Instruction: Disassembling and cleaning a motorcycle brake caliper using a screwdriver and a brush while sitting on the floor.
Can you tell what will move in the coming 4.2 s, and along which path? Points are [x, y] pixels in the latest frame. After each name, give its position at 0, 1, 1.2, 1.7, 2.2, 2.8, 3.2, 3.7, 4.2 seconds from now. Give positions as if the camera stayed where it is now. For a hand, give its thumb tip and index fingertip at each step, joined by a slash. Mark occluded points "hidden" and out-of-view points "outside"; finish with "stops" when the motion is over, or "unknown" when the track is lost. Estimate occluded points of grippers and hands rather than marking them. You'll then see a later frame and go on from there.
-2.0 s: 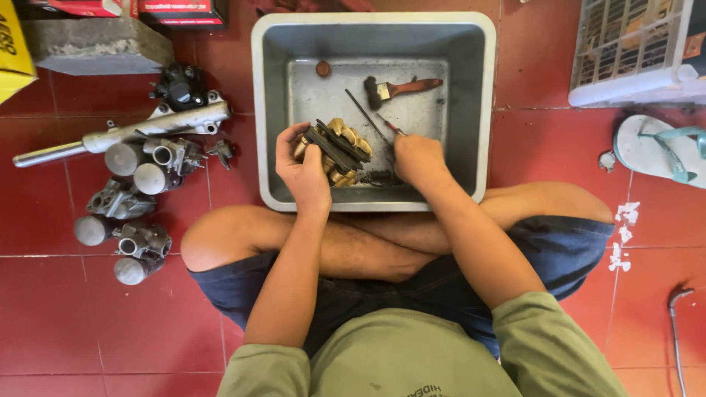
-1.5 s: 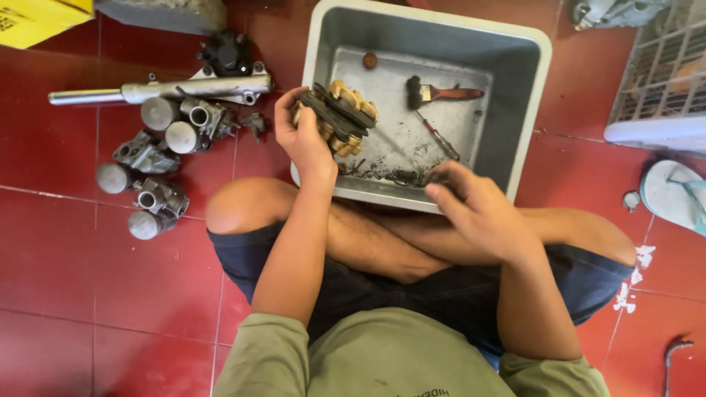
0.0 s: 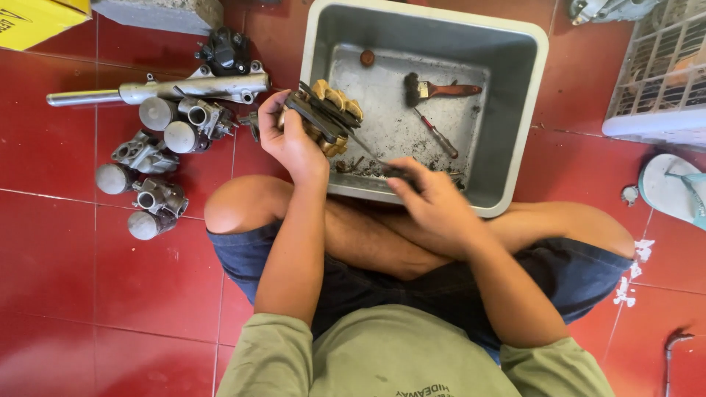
long black-handled screwdriver: [375, 159] [402, 151] [404, 153] [406, 153] [410, 155] [389, 159] [381, 159] [385, 163] [389, 160]
left hand: [298, 113]/[290, 94] [283, 103]/[282, 94] [286, 102]/[285, 95] [283, 102]/[281, 98] [289, 102]/[287, 95] [302, 105]/[299, 92] [299, 110]/[293, 92] [300, 116]/[291, 99] [304, 116]/[297, 96]
right hand: [396, 182]/[385, 168] [434, 176]/[425, 164] [438, 185]/[431, 166] [449, 185]/[436, 170] [452, 184]/[438, 174] [416, 180]/[401, 187] [403, 183]/[390, 181] [412, 185]/[396, 190] [418, 183]/[403, 185]

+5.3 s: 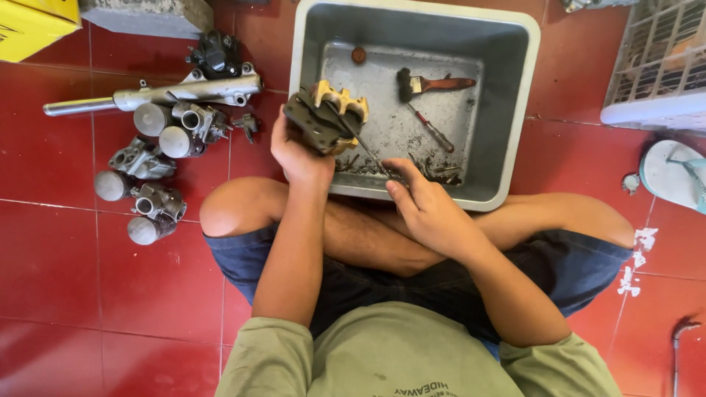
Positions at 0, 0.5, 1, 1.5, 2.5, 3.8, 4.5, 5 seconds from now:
gold and black brake caliper: [328, 117] [332, 116] [334, 119] [338, 130] [342, 131] [363, 140] stops
long black-handled screwdriver: [373, 157] [372, 156] [379, 156] [393, 154] [398, 149] [357, 149] [372, 126] [377, 110]
left hand: [278, 112]/[291, 96] [277, 105]/[304, 97] [277, 95]/[316, 92] [289, 83]/[320, 101] [316, 98]/[322, 104] [334, 105]/[342, 113] [338, 100]/[349, 107] [335, 99]/[348, 110]
right hand: [392, 187]/[380, 170] [395, 192]/[376, 170] [408, 196]/[390, 172] [414, 180]/[406, 156] [420, 172]/[406, 153] [379, 147]/[374, 138] [387, 138]/[382, 131] [387, 135]/[382, 137]

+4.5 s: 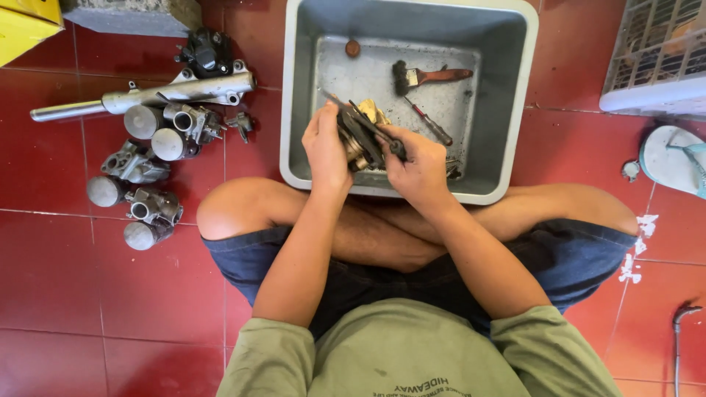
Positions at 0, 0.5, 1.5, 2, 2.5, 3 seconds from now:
gold and black brake caliper: [362, 136] [360, 138] [377, 157] [380, 165] [375, 162] [363, 152]
long black-handled screwdriver: [368, 126] [373, 109] [429, 81] [419, 79] [398, 83] [365, 152]
left hand: [334, 99]/[346, 106] [330, 98]/[345, 109] [339, 107]/[370, 125] [343, 119]/[378, 134] [340, 118]/[371, 133] [313, 122]/[347, 122]
right hand: [384, 137]/[379, 130] [384, 134]/[379, 136] [402, 143]/[417, 129] [400, 151]/[415, 136] [400, 153]/[408, 142] [400, 172]/[402, 154]

